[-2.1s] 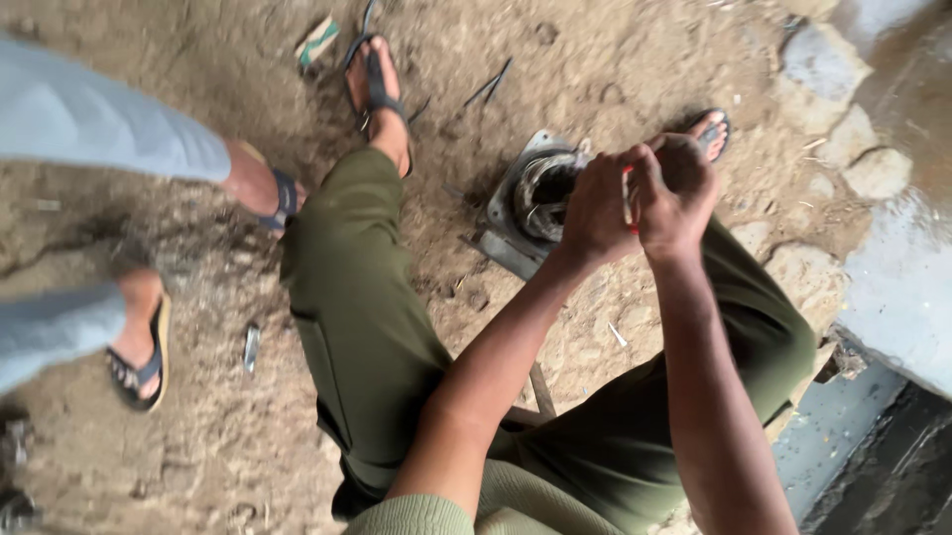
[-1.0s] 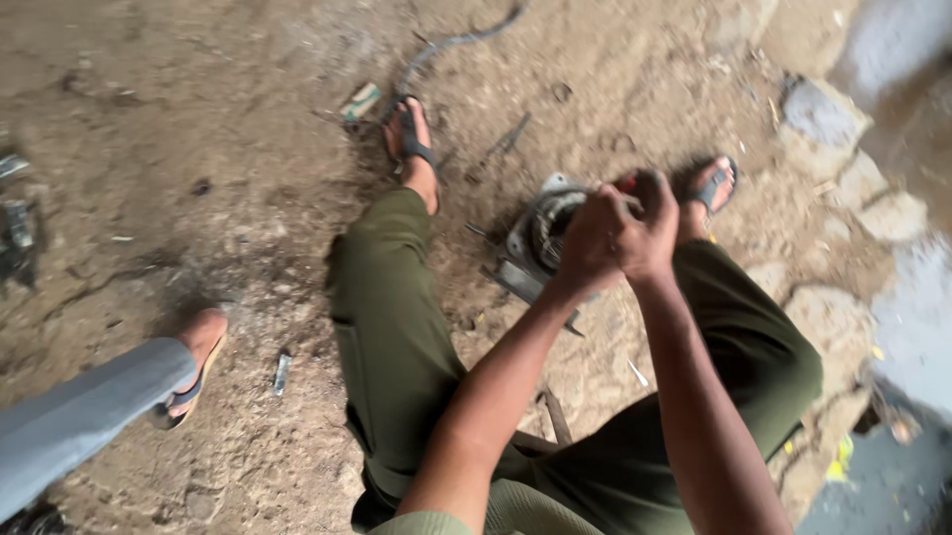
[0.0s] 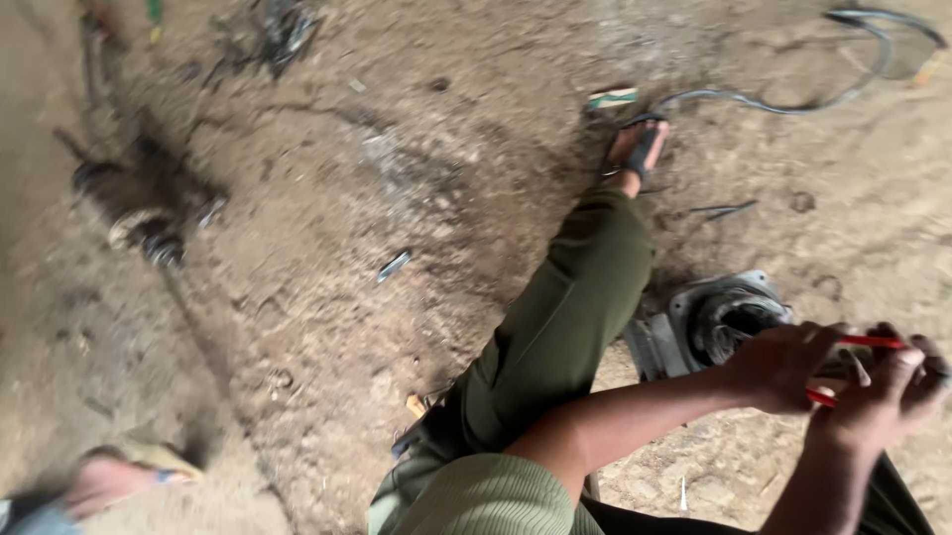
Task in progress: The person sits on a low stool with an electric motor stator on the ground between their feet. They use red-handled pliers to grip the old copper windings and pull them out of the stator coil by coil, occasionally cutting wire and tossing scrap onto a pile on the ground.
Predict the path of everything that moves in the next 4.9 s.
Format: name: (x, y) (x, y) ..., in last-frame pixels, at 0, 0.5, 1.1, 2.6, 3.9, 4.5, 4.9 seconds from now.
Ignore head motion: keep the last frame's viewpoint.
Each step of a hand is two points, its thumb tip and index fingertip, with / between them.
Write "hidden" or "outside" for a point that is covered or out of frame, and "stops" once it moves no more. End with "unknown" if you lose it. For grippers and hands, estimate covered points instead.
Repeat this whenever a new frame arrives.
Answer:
red-handled cutting pliers: (845, 369) (843, 356) (863, 387) outside outside outside outside
grey motor stator with windings: (721, 327) (721, 327) (721, 327) (712, 347) (672, 344) (686, 338) (686, 338)
left hand: (845, 415)/(857, 322) (860, 407)/(872, 308) (845, 405)/(886, 334) (780, 363)/(755, 341) (621, 382)/(661, 367) (632, 404)/(682, 383) (715, 410)/(733, 380)
right hand: (905, 351)/(909, 342) (849, 339)/(866, 329) (941, 391)/(908, 376) outside outside outside outside

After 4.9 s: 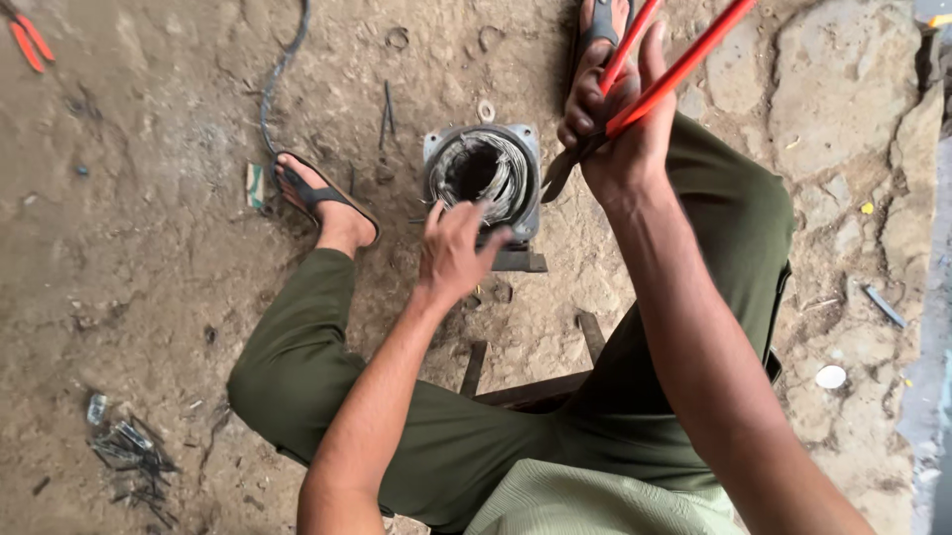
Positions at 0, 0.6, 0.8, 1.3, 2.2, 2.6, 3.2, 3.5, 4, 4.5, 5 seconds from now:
red-handled cutting pliers: (632, 98) (622, 86) (624, 87) (628, 81) (527, 145) (525, 157) (572, 107) (578, 84) (584, 84) (613, 82) (599, 98)
grey motor stator with windings: (480, 184) (480, 184) (480, 184) (481, 177) (487, 181) (487, 181) (487, 181) (487, 181) (487, 181) (478, 183) (475, 223)
left hand: (508, 233)/(489, 200) (492, 177)/(484, 192) (498, 170)/(498, 185) (554, 120)/(539, 142) (476, 146)/(464, 96) (425, 87)/(427, 75) (462, 114)/(442, 123) (456, 80)/(453, 79) (439, 43)/(410, 30) (492, 108)/(466, 107) (468, 177)/(457, 171)
right hand: (675, 29)/(599, 61) (668, 19)/(598, 55) (670, 24)/(603, 56) (683, 21)/(612, 54) (536, 84)/(485, 141) (546, 88)/(488, 151) (603, 34)/(534, 84) (612, 15)/(542, 62) (621, 9)/(550, 62) (667, 12)/(585, 56) (647, 29)/(572, 72)

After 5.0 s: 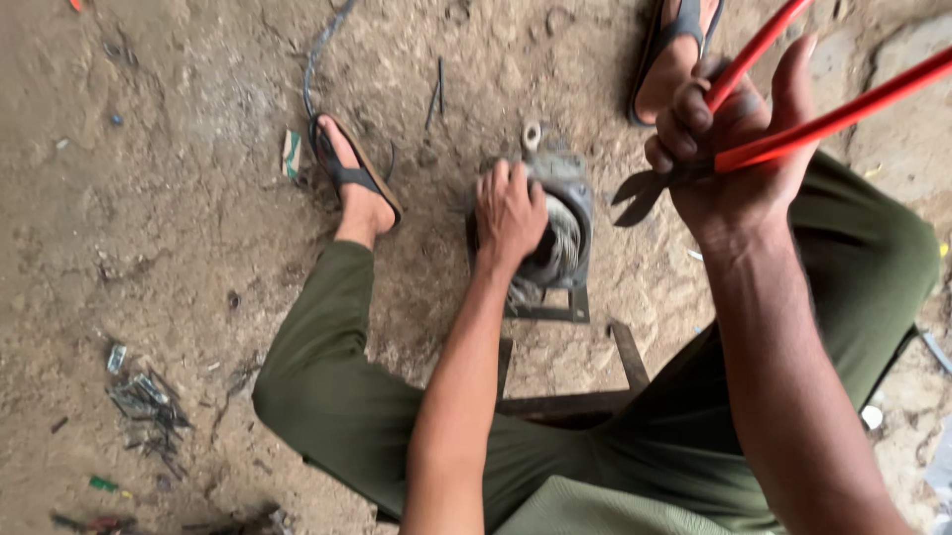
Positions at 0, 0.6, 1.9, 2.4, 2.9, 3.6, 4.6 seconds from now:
red-handled cutting pliers: (738, 131) (688, 115) (583, 150) (537, 225) (627, 140) (624, 130) (608, 129)
grey motor stator with windings: (535, 232) (527, 240) (518, 231) (515, 245) (516, 238) stops
left hand: (537, 183)/(524, 174) (506, 239)/(496, 215) (480, 234)/(483, 228) (460, 265)/(456, 256) (457, 257)/(464, 254) (459, 254)/(470, 255) (466, 256)/(467, 254)
right hand: (820, 59)/(712, 97) (720, 37)/(647, 86) (556, 120)/(545, 144) (518, 216)/(526, 216) (642, 85)/(622, 103) (636, 88)/(609, 103) (630, 65)/(581, 94)

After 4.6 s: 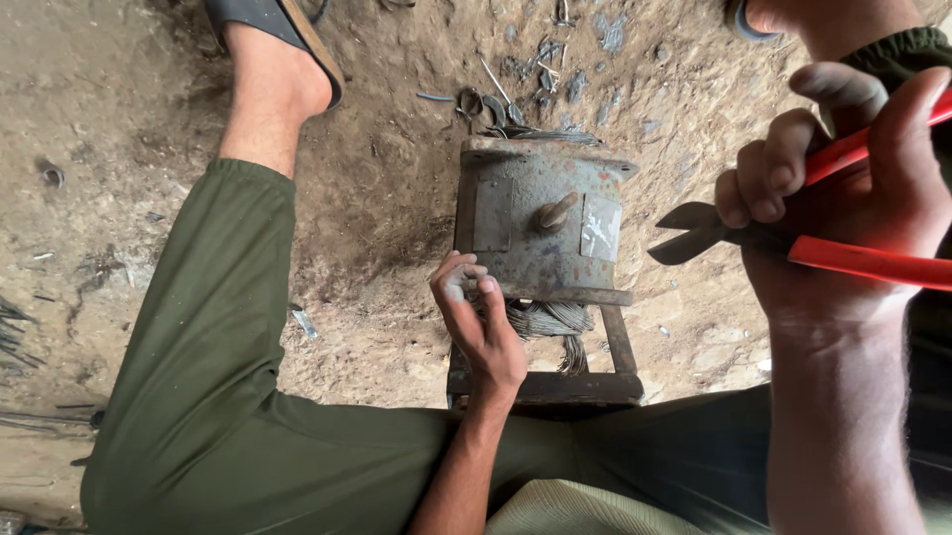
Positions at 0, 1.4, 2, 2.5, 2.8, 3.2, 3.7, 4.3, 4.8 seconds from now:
red-handled cutting pliers: (826, 215) (921, 407) (842, 356) (824, 369) (841, 376) (862, 398) (880, 433) (861, 400) (684, 328)
grey motor stator with windings: (543, 226) (545, 138) (545, 138) (545, 138) (542, 141) (545, 136) (543, 131) (540, 120) (570, 221)
left hand: (483, 283)/(480, 270) (602, 233)/(581, 210) (523, 275)/(543, 239) (513, 274)/(530, 236) (585, 243)/(563, 219) (595, 216)/(523, 73) (590, 196)/(539, 86) (559, 149)/(523, 67) (691, 335)/(687, 246)
right hand: (938, 107)/(808, 128) outside/(887, 306) (893, 320)/(808, 297) (889, 334)/(793, 303) (902, 344)/(801, 306) (936, 364)/(826, 323) outside/(840, 353) (931, 366)/(818, 326) (717, 292)/(641, 298)

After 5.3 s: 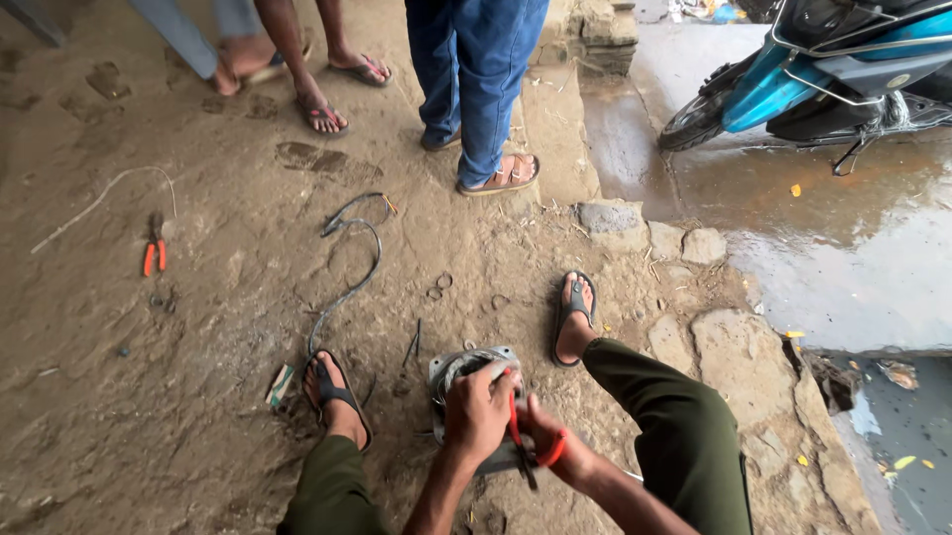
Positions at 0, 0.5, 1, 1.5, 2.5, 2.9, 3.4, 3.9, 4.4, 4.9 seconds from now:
red-handled cutting pliers: (528, 438) (520, 375) (513, 367) (505, 362) (477, 344) (476, 352) (472, 349) (459, 352) (479, 350) (489, 347)
left hand: (513, 373)/(512, 366) (502, 340)/(499, 332) (501, 325)/(496, 318) (490, 337)/(479, 316) (505, 367)/(482, 342) (496, 360)/(474, 339) (494, 361)/(473, 342) stops
right hand: (534, 394)/(499, 417) (540, 387)/(534, 387) (533, 364)/(521, 373) (513, 367)/(504, 366) (465, 339)/(477, 323) (468, 353)/(474, 323) (460, 347)/(471, 343) (450, 370)/(459, 339) (468, 352)/(480, 347) (474, 344)/(479, 345)

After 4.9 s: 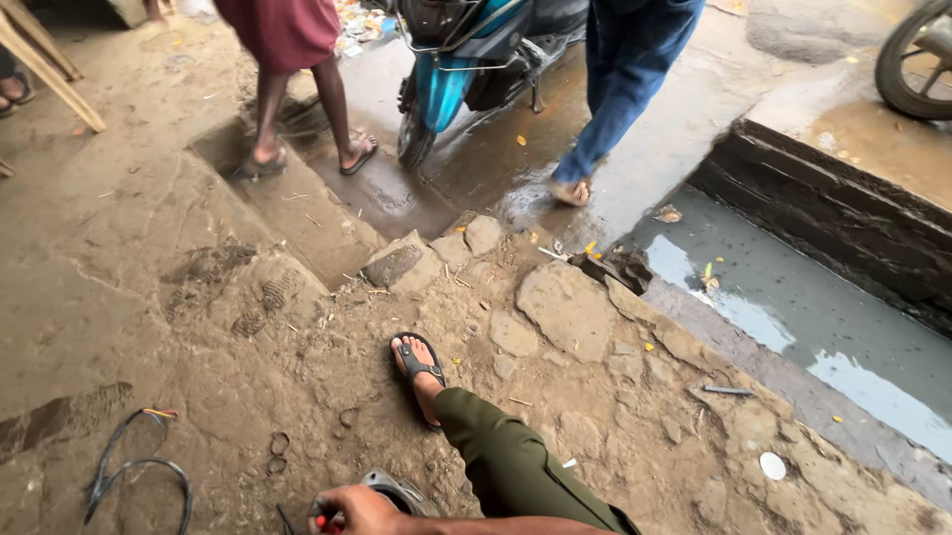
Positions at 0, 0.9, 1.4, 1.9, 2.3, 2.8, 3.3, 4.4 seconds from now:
red-handled cutting pliers: (329, 523) (337, 517) (354, 508) (334, 523) (289, 534) (320, 524) (334, 437) (331, 436)
right hand: outside/(318, 530) outside/(333, 512) (339, 511)/(344, 501) (309, 528)/(302, 503) (331, 513)/(312, 479) outside/(332, 522) (336, 457)/(346, 451) (334, 458)/(354, 457)

